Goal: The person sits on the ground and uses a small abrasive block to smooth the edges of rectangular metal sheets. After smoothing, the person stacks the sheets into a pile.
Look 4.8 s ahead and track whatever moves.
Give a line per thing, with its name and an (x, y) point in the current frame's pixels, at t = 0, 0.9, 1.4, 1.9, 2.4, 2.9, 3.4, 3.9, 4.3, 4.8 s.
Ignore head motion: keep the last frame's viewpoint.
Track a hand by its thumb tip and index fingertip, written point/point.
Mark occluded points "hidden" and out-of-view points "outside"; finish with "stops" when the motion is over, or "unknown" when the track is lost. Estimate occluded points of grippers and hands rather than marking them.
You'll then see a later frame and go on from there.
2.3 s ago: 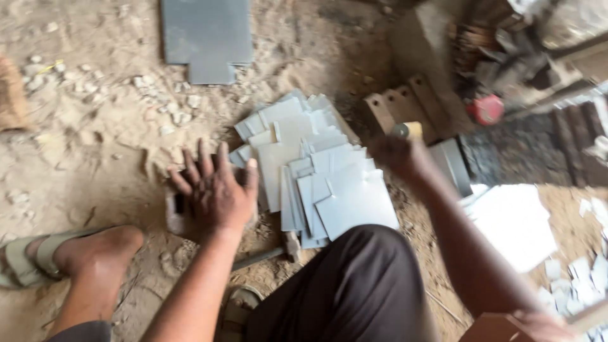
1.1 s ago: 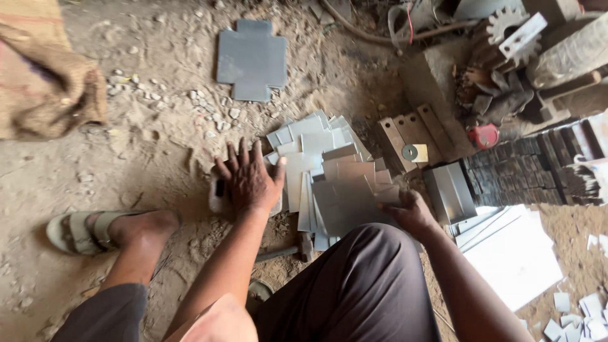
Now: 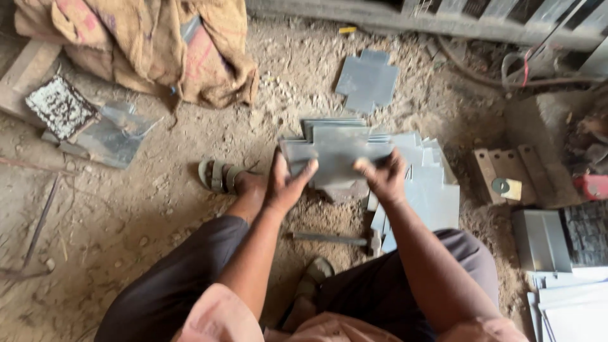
bunch of cross-shaped metal sheets: (338, 154) (334, 176) (348, 142) (380, 96) (353, 81) (353, 80) (351, 79) (353, 75) (358, 76) (358, 76)
left hand: (316, 162)/(300, 146) (317, 179)/(300, 167) (334, 133)/(319, 138) (370, 157)/(353, 136) (367, 150)/(349, 136) (368, 150)/(349, 134) (369, 153)/(352, 135) (369, 152)/(351, 137) (372, 151)/(355, 135) (361, 155)/(343, 141)
right hand: (359, 161)/(374, 149) (353, 181)/(364, 168) (383, 147)/(388, 148) (410, 97)/(421, 105) (378, 76)/(379, 84) (378, 81)/(383, 87) (350, 108)/(367, 84) (348, 120)/(348, 102) (399, 109)/(405, 100) (443, 211)/(457, 208)

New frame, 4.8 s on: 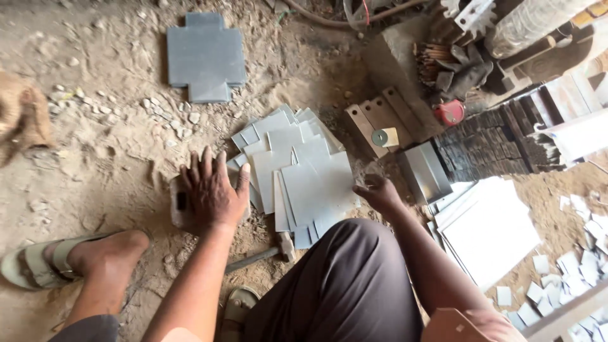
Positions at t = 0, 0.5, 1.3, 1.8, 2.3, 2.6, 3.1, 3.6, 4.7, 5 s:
bunch of cross-shaped metal sheets: (313, 188) (322, 196) (313, 188) (320, 157) (312, 130) (305, 126) (254, 187) (241, 192) (300, 171) (278, 179)
left hand: (247, 166)/(221, 150) (257, 167)/(231, 151) (265, 167)/(230, 147) (272, 171)/(210, 139) (271, 151)/(243, 118) (235, 156)/(190, 109) (190, 232)/(129, 149) (214, 220)/(167, 161) (244, 199)/(209, 178) (217, 213)/(192, 183)
right hand: (355, 188)/(366, 178) (343, 194)/(356, 182) (334, 185)/(334, 179) (347, 146)/(345, 133) (351, 136)/(354, 122) (352, 148)/(357, 124) (295, 205)/(297, 185) (294, 212)/(297, 193) (338, 175)/(343, 166) (323, 179)/(324, 164)

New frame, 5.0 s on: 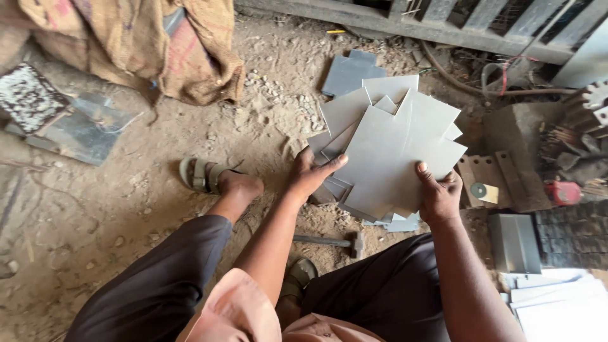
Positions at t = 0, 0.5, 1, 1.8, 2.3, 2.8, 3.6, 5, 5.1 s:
bunch of cross-shaped metal sheets: (391, 152) (376, 147) (351, 143) (364, 135) (356, 136) (355, 149) (363, 147) (353, 144) (358, 144)
left hand: (344, 159)/(322, 146) (331, 151)/(313, 120) (333, 141)/(305, 87) (342, 137)/(322, 74) (321, 148)/(316, 107) (338, 152)/(315, 109) (344, 164)/(308, 117) (332, 159)/(309, 128) (336, 157)/(306, 124)
right hand: (422, 165)/(424, 158) (406, 162)/(406, 157) (375, 158)/(379, 151) (380, 161)/(386, 167) (383, 161)/(387, 166) (371, 167)/(403, 148) (378, 163)/(406, 137) (432, 155)/(426, 128) (395, 164)/(405, 135)

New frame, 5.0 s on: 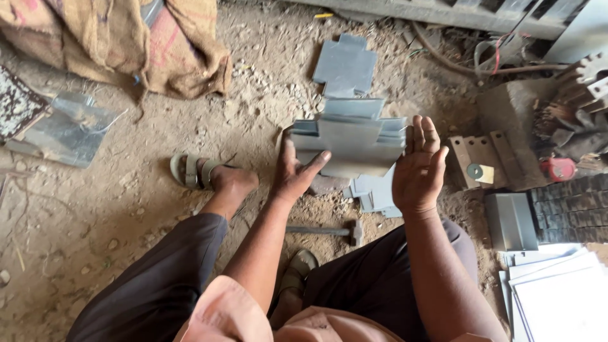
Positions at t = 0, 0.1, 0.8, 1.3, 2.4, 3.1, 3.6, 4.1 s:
bunch of cross-shaped metal sheets: (349, 141) (353, 140) (330, 161) (337, 157) (337, 143) (342, 146) (400, 106) (364, 73)
left hand: (328, 157)/(302, 125) (331, 154)/(299, 121) (314, 171)/(284, 136) (320, 165)/(286, 135) (371, 154)/(306, 102) (368, 132)/(337, 128) (372, 106)/(340, 76) (360, 159)/(336, 135)
right hand: (431, 150)/(423, 120) (392, 159)/(401, 128) (353, 171)/(364, 150) (361, 167)/(365, 154) (355, 166)/(358, 154) (350, 164)/(351, 156) (416, 123)/(419, 129) (381, 73)/(388, 85)

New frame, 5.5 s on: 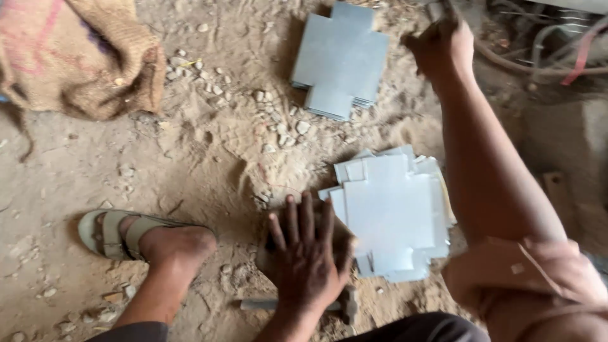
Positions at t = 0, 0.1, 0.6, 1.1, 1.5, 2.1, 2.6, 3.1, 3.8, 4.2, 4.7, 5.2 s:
bunch of cross-shaped metal sheets: (389, 211) (389, 211) (380, 211) (394, 229) (369, 232) (505, 321) (329, 321) outside outside outside (306, 320) (289, 310)
left hand: (351, 239)/(322, 197) (348, 242)/(321, 198) (349, 245)/(323, 203) (351, 244)/(325, 201) (351, 244)/(325, 202) (379, 279)/(323, 182) (285, 330)/(256, 287) outside/(200, 282) outside/(219, 272) outside/(233, 277) outside/(228, 255) (271, 304)/(212, 253)
right hand: (406, 47)/(421, 57) (421, 96)/(426, 107) (395, 217)/(435, 201) (406, 223)/(425, 205) (386, 224)/(393, 223) (534, 341)/(521, 325) (378, 330)/(370, 317) outside/(350, 298) outside/(382, 328) outside/(380, 307) (336, 317)/(354, 293) (338, 320)/(345, 295)

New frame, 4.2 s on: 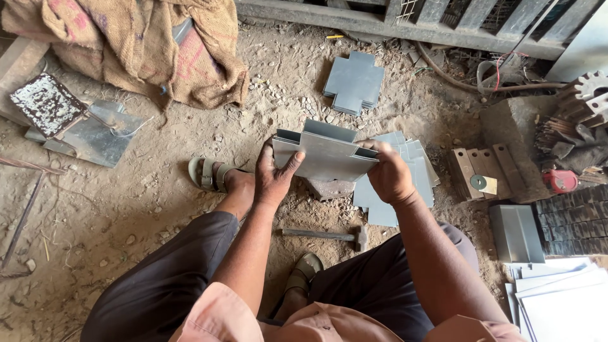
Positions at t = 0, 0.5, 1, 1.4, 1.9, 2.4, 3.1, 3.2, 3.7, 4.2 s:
bunch of cross-shaped metal sheets: (325, 154) (325, 154) (317, 149) (325, 133) (367, 89) (345, 72) stops
left hand: (301, 156)/(288, 141) (312, 154)/(285, 135) (307, 152)/(275, 138) (316, 132)/(289, 128) (351, 151)/(332, 131) (346, 143)/(325, 127) (346, 143)/(326, 128) (346, 143)/(326, 128) (347, 146)/(327, 131) (340, 148)/(324, 133)
right hand: (385, 146)/(361, 145) (340, 167)/(351, 162) (341, 161)/(345, 156) (350, 141)/(354, 144) (392, 93)/(394, 109) (367, 68)/(378, 82) (363, 76)/(372, 87) (363, 77)/(375, 86) (377, 62)/(390, 73) (404, 172)/(419, 175)

